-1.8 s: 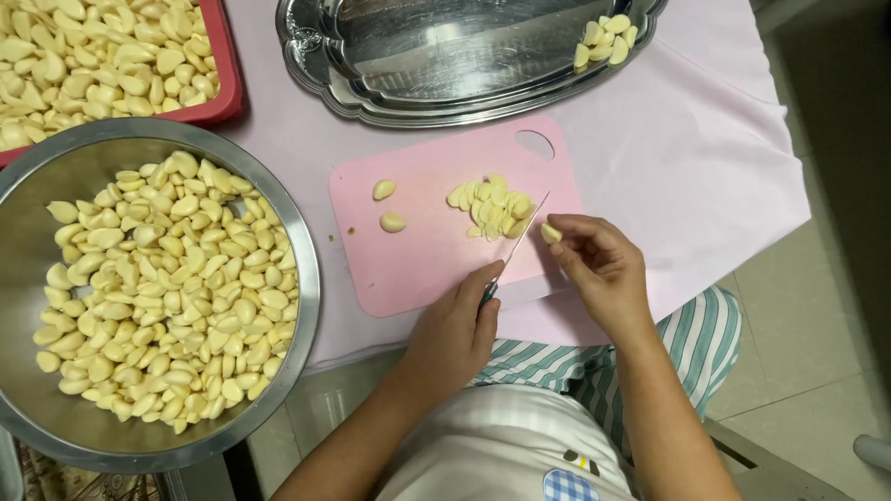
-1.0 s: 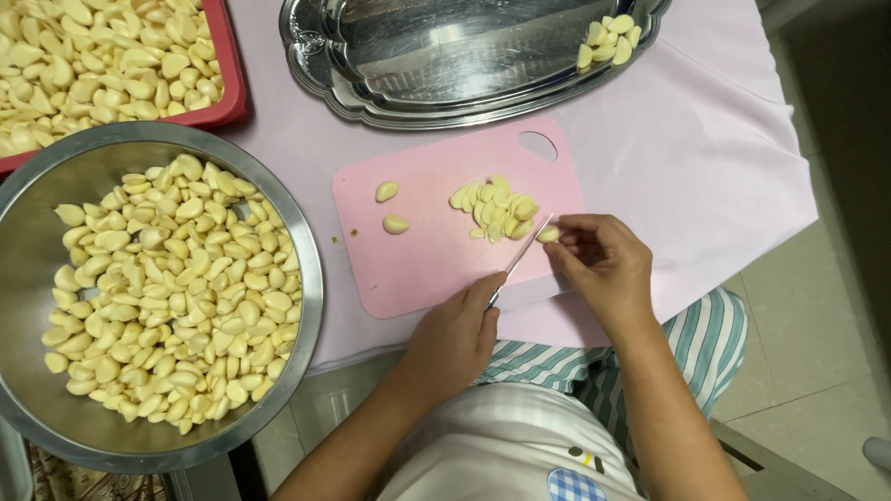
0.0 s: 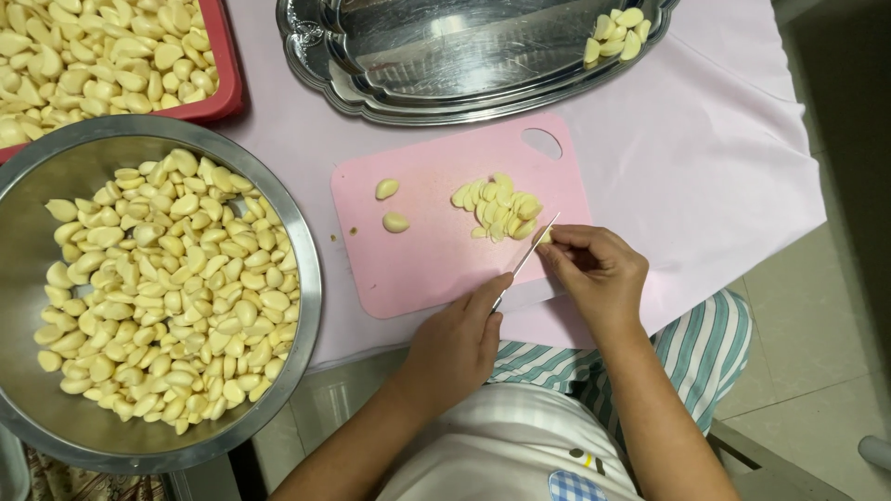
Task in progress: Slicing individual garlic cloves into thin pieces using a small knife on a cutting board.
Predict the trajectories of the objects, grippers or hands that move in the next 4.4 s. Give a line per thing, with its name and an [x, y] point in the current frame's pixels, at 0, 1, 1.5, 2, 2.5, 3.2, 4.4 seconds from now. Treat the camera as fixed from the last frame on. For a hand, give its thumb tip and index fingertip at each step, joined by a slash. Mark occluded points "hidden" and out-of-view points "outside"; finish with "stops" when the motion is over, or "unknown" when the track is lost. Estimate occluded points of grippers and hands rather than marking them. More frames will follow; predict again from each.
left hand: [495, 314]/[508, 275] [497, 311]/[513, 276] [495, 311]/[510, 281] [496, 309]/[511, 277] [505, 298]/[516, 266] [493, 316]/[508, 280] [504, 298]/[516, 266]

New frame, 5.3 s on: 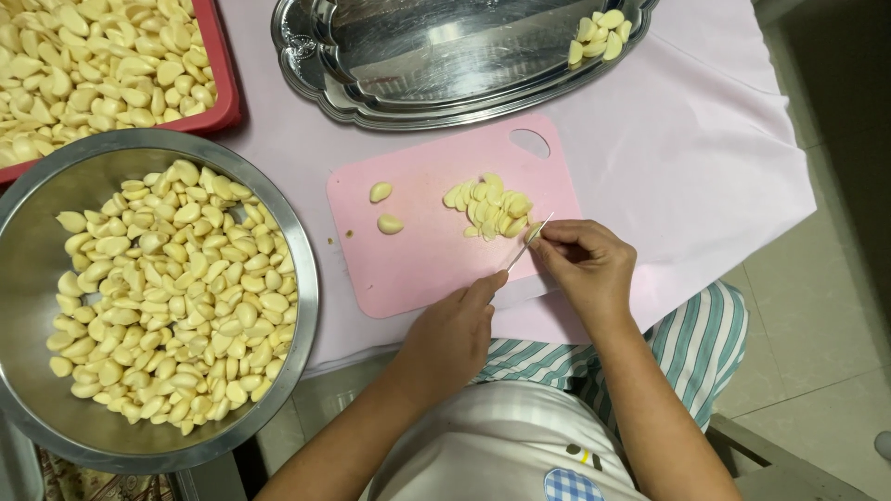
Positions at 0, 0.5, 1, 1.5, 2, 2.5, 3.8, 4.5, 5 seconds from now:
left hand: [488, 309]/[502, 275] [496, 297]/[508, 265] [493, 296]/[505, 263] [488, 307]/[505, 271] [492, 304]/[504, 271] [496, 293]/[508, 262] [486, 305]/[503, 270] [500, 291]/[512, 258] [493, 290]/[507, 259]

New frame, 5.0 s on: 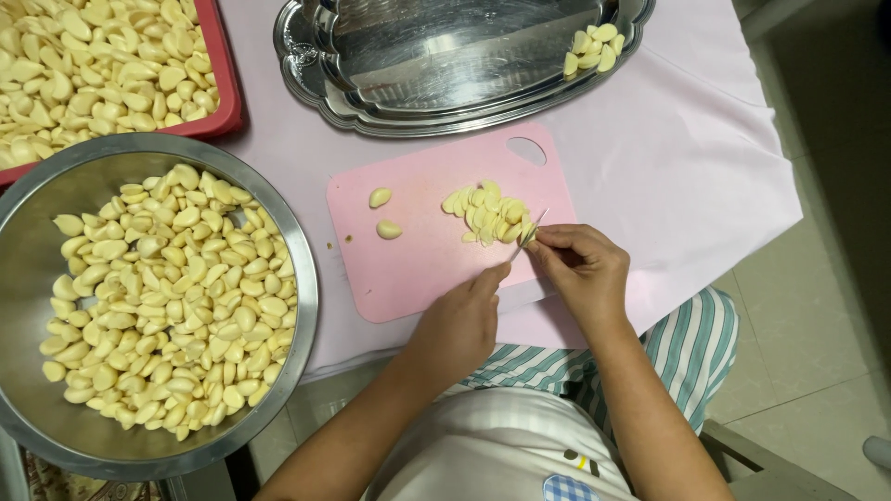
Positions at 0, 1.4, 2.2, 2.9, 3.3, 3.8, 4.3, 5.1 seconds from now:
left hand: [492, 294]/[506, 263] [495, 302]/[508, 269] [486, 304]/[500, 271] [489, 310]/[505, 276] [494, 305]/[509, 271] [499, 292]/[511, 260] [489, 302]/[503, 270] [490, 312]/[504, 278]

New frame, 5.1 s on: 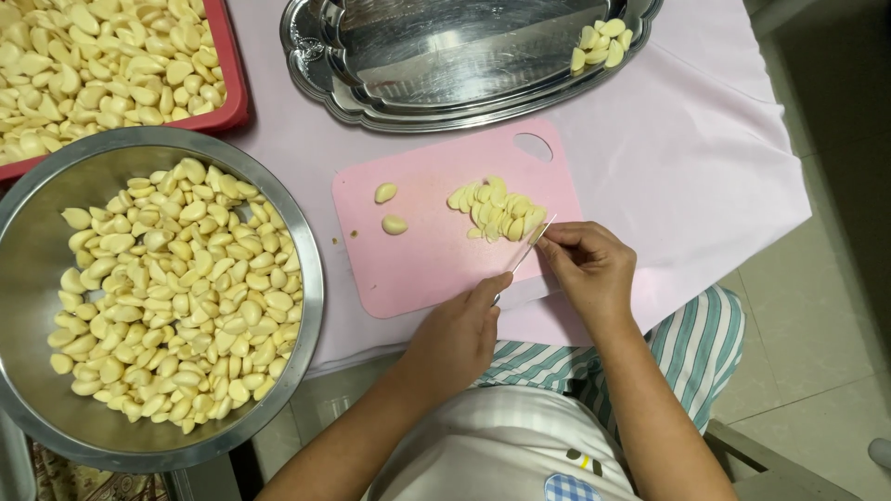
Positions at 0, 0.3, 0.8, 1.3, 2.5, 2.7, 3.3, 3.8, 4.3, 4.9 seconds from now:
small knife with green handle: [515, 266] [514, 261] [515, 268] [517, 266] [532, 243] [529, 246] [514, 269] [515, 263] [522, 258] [527, 247]
left hand: [494, 308]/[509, 274] [493, 302]/[508, 271] [492, 309]/[508, 275] [495, 308]/[512, 274] [511, 282]/[524, 249] [509, 284]/[522, 252] [493, 309]/[507, 275] [492, 306]/[507, 274] [501, 298]/[515, 265] [508, 286]/[520, 254]

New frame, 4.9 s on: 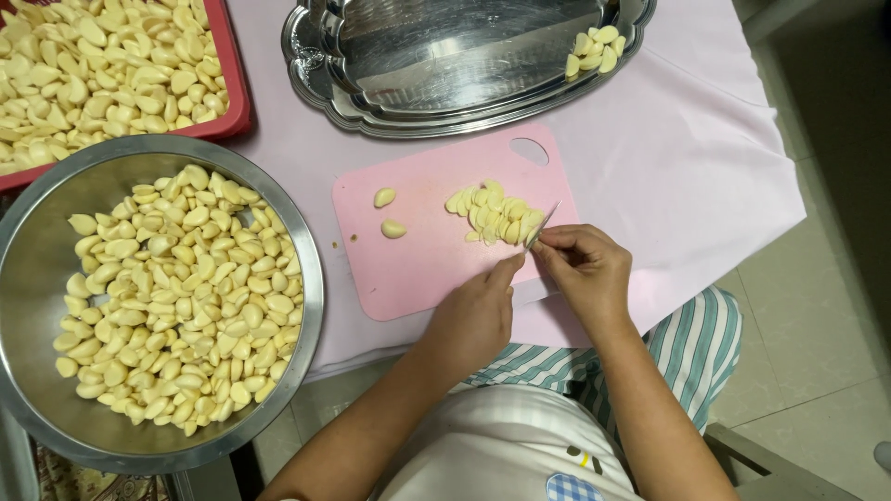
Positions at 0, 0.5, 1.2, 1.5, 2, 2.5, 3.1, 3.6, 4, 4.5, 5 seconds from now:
small knife with green handle: [525, 250] [503, 267] [489, 288] [489, 286] [485, 290] [492, 285] [531, 267] [547, 273] [550, 279] [463, 262] [361, 270]
peeled garlic clove: [535, 238] [533, 238] [613, 45] hidden hidden hidden hidden hidden hidden hidden hidden
peeled garlic clove: [384, 198] [384, 198] [384, 198] [384, 198] [383, 197] [539, 232] [541, 279] [544, 289] [544, 293] [540, 279] [552, 265]
left hand: [506, 288]/[518, 257] [476, 300]/[495, 275] [465, 306]/[489, 286] [465, 309]/[493, 287] [467, 311]/[484, 296] [468, 313]/[488, 288] [534, 301]/[515, 288] [535, 306]/[511, 300] [535, 305]/[510, 310] [464, 272]/[470, 305] [350, 253]/[375, 261]
right hand: [535, 245]/[542, 238] [527, 252]/[534, 244] [621, 50]/[622, 37] [588, 58]/[587, 36] [390, 204]/[377, 199] [540, 250]/[542, 221] [533, 291]/[538, 263] [540, 297]/[545, 274] [536, 299]/[542, 274] [537, 289]/[540, 266] [558, 276]/[552, 243]

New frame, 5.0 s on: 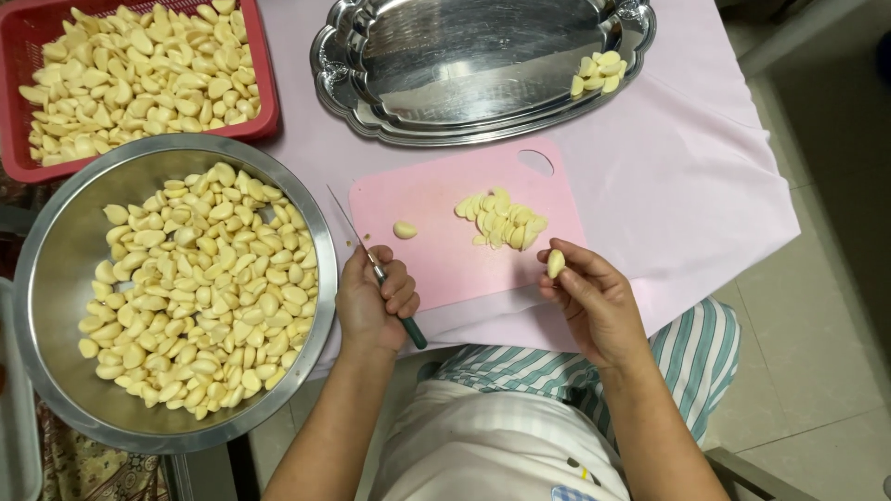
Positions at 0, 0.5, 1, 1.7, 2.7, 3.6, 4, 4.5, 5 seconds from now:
small knife with green handle: [373, 264] [380, 265] [473, 274] [523, 272] [505, 253] [506, 299] [508, 297] [510, 298] [498, 290]
peeled garlic clove: [555, 263] [568, 264] [568, 246] [550, 248] [522, 252] [540, 244] stops
left hand: [363, 248]/[386, 257] [370, 254]/[388, 247] [480, 300]/[479, 287] [503, 311]/[515, 278] [482, 287]/[492, 264] [476, 339]/[479, 299] [475, 339]/[480, 297] [481, 338]/[483, 294] [477, 329]/[474, 282]
right hand: [561, 274]/[556, 244] [581, 271]/[569, 242] [568, 258]/[578, 243] [548, 256]/[558, 242] [517, 251]/[521, 243] [366, 225]/[378, 224] [354, 223]/[354, 219] [376, 239]/[373, 227] [392, 269]/[387, 238]

